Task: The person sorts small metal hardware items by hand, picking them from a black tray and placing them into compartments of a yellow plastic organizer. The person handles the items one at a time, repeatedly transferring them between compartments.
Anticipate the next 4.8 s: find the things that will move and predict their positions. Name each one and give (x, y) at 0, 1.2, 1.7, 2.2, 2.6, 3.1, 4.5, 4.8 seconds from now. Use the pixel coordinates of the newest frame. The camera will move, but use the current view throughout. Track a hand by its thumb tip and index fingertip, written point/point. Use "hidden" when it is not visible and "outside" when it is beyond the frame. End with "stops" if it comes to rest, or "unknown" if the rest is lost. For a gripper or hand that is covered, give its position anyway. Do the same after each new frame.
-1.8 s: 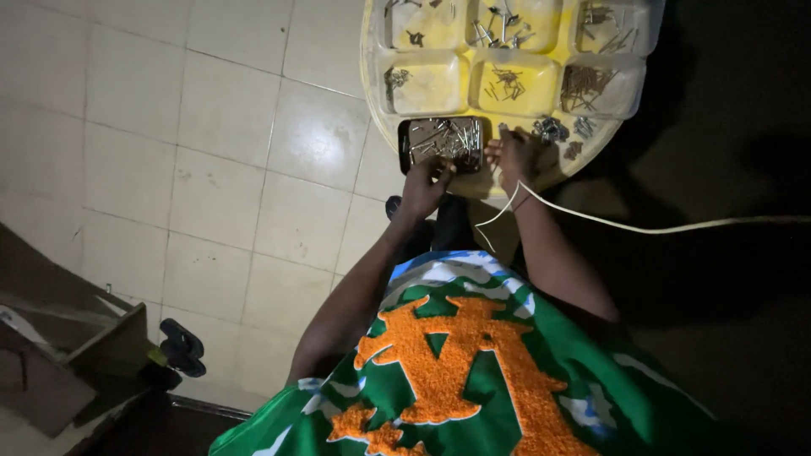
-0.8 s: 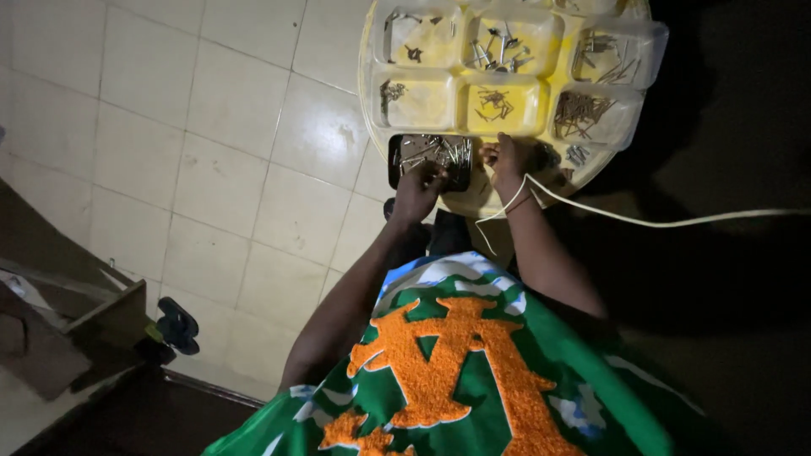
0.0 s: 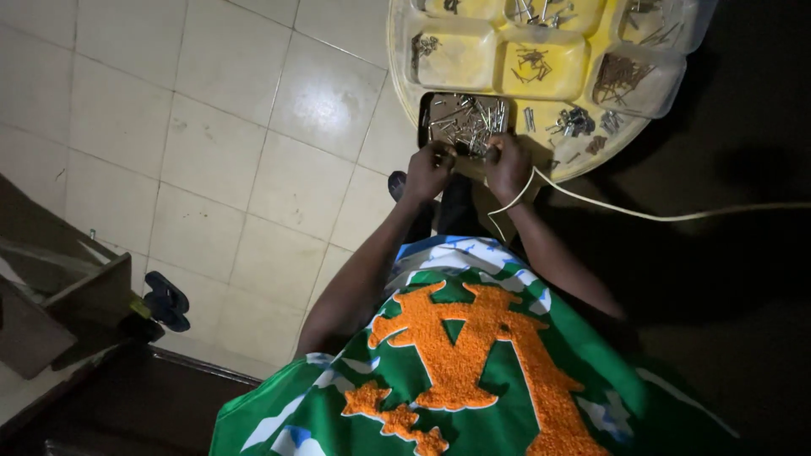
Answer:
small metal nail: hidden hidden (475, 130) (475, 138) (482, 135) (513, 128) (556, 32) hidden
left hand: (452, 156)/(451, 151) (453, 156)/(452, 151) (457, 157)/(455, 149) (460, 155)/(459, 152) (466, 157)/(464, 153) (482, 153)/(477, 149) (555, 79)/(546, 70) (495, 126)/(489, 122)
right hand: (493, 149)/(492, 144) (488, 123)/(489, 120) (475, 129)/(476, 127) (479, 138)/(477, 132) (485, 140)/(487, 130) (512, 136)/(515, 125) (570, 27)/(574, 23) (516, 95)/(514, 92)

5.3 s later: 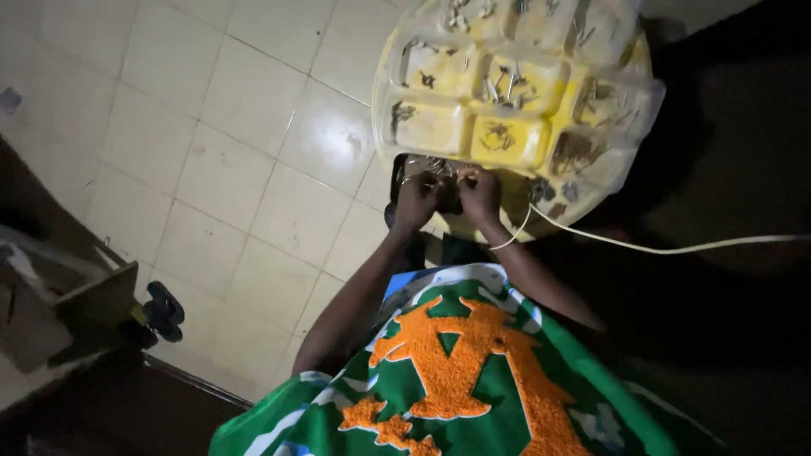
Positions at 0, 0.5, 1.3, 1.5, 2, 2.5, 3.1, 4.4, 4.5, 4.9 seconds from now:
small metal nail: hidden hidden hidden hidden hidden hidden hidden (495, 162) (499, 160) (517, 159)
left hand: (438, 186)/(436, 185) (427, 191)/(425, 186) (436, 194)/(434, 187) (435, 191)/(434, 185) (436, 189)/(433, 181) (436, 190)/(433, 180) (436, 186)/(435, 179) (458, 183)/(458, 175) (465, 186)/(465, 181) (492, 177)/(490, 174)
right hand: (461, 178)/(461, 178) (462, 188)/(462, 183) (477, 166)/(473, 162) (474, 161)/(472, 164) (477, 160)/(477, 156) (483, 169)/(483, 162) (477, 164)/(473, 156) (503, 165)/(504, 159) (506, 165)/(508, 157) (529, 158)/(528, 153)

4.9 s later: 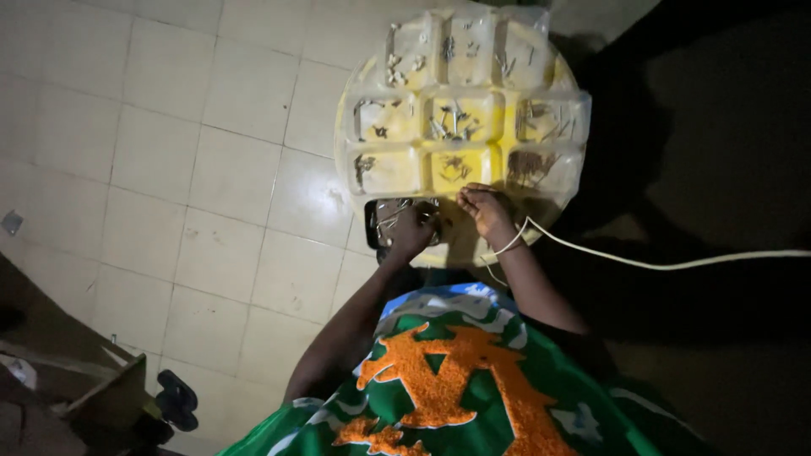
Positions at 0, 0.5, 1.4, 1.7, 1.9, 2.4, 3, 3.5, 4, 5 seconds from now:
small metal nail: (461, 194) (456, 119) hidden hidden hidden hidden hidden hidden hidden hidden
small metal nail: hidden hidden hidden hidden hidden hidden (408, 208) (434, 198) (461, 175) hidden
left hand: (436, 215)/(435, 212) (447, 154)/(445, 145) (385, 234)/(384, 232) (383, 234)/(382, 228) (382, 234)/(379, 229) (380, 235)/(379, 228) (380, 234)/(380, 231) (408, 224)/(408, 220) (443, 188)/(441, 185) (407, 217)/(408, 211)
right hand: (471, 192)/(471, 187) (470, 105)/(470, 103) (417, 220)/(415, 219) (415, 212)/(411, 207) (413, 205)/(411, 202) (415, 204)/(420, 205) (411, 208)/(414, 201) (437, 198)/(437, 194) (466, 164)/(465, 163) (424, 194)/(423, 192)

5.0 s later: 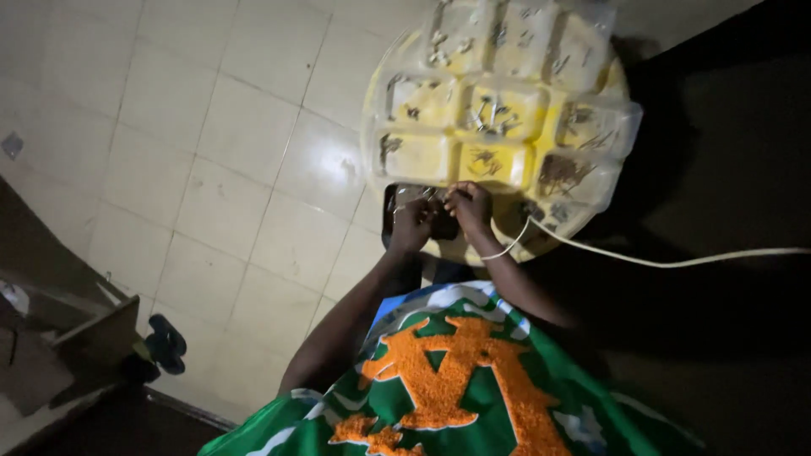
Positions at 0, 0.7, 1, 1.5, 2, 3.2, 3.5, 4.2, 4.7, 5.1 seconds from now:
small metal nail: hidden hidden hidden hidden hidden (440, 198) (449, 207) (508, 183) (555, 123) hidden
left hand: (432, 214)/(433, 208) (402, 229)/(402, 225) (403, 232)/(405, 225) (405, 230)/(405, 223) (405, 225)/(404, 220) (409, 220)/(408, 215) (413, 222)/(412, 216) (471, 201)/(471, 198) (525, 173)/(520, 163) (468, 202)/(466, 201)
right hand: (452, 192)/(451, 190) (442, 223)/(445, 217) (431, 221)/(439, 211) (440, 219)/(447, 210) (443, 217)/(446, 201) (441, 199)/(441, 194) (447, 209)/(451, 202) (508, 184)/(510, 181) (553, 122)/(555, 119) (493, 173)/(493, 170)

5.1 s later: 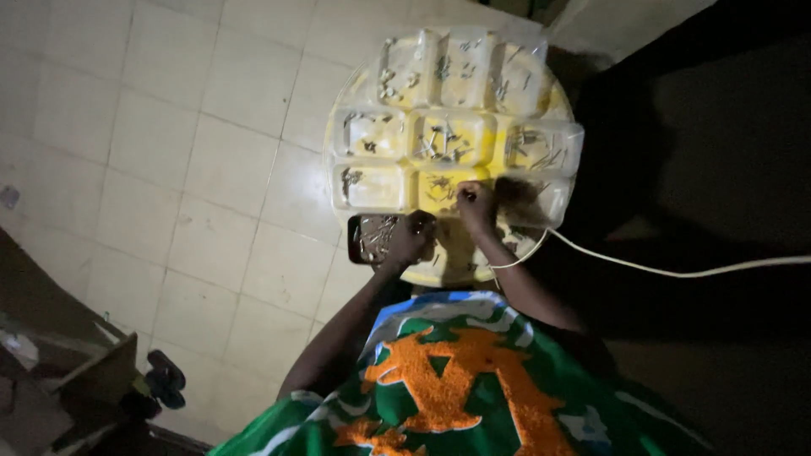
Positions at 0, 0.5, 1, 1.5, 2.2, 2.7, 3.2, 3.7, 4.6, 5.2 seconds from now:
small metal nail: hidden hidden hidden hidden hidden hidden hidden (426, 219) (450, 205) hidden
left hand: (435, 223)/(434, 222) (383, 246)/(387, 241) (375, 248)/(375, 244) (388, 246)/(387, 240) (395, 248)/(395, 241) (398, 246)/(399, 237) (397, 244)/(397, 238) (400, 248)/(400, 239) (434, 217)/(429, 213) (401, 211)/(400, 205)
right hand: (459, 192)/(459, 190) (411, 224)/(410, 228) (401, 246)/(399, 245) (417, 236)/(419, 224) (429, 220)/(426, 217) (433, 215)/(431, 216) (431, 210)/(428, 196) (426, 221)/(427, 218) (459, 190)/(458, 191) (426, 181)/(425, 178)

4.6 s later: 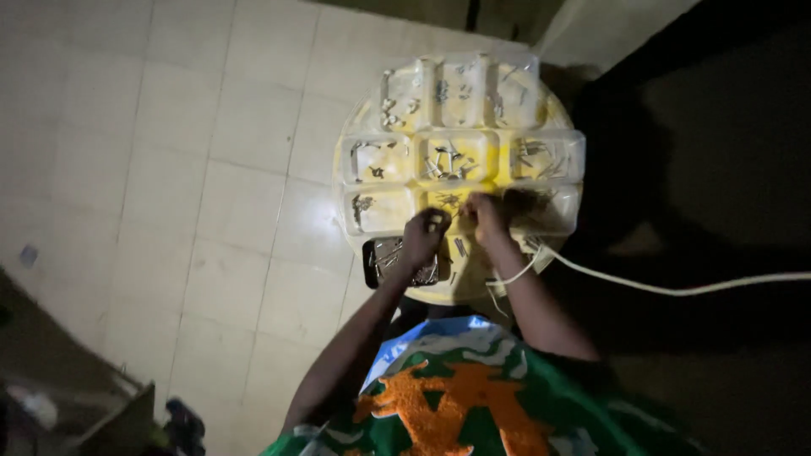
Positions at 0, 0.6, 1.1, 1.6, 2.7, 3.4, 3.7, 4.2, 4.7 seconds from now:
small metal nail: hidden hidden hidden hidden hidden (434, 232) (458, 221) (464, 211) (456, 165)
left hand: (449, 218)/(444, 214) (416, 213)/(414, 208) (387, 253)/(384, 247) (384, 258)/(385, 251) (406, 243)/(404, 238) (398, 256)/(396, 250) (429, 247)/(430, 244) (441, 237)/(441, 231) (449, 210)/(444, 199)
right hand: (473, 191)/(472, 191) (439, 183)/(438, 180) (410, 236)/(410, 236) (420, 249)/(419, 247) (436, 214)/(442, 210) (437, 233)/(435, 230) (461, 219)/(460, 217) (468, 203)/(464, 206) (467, 152)/(461, 157)

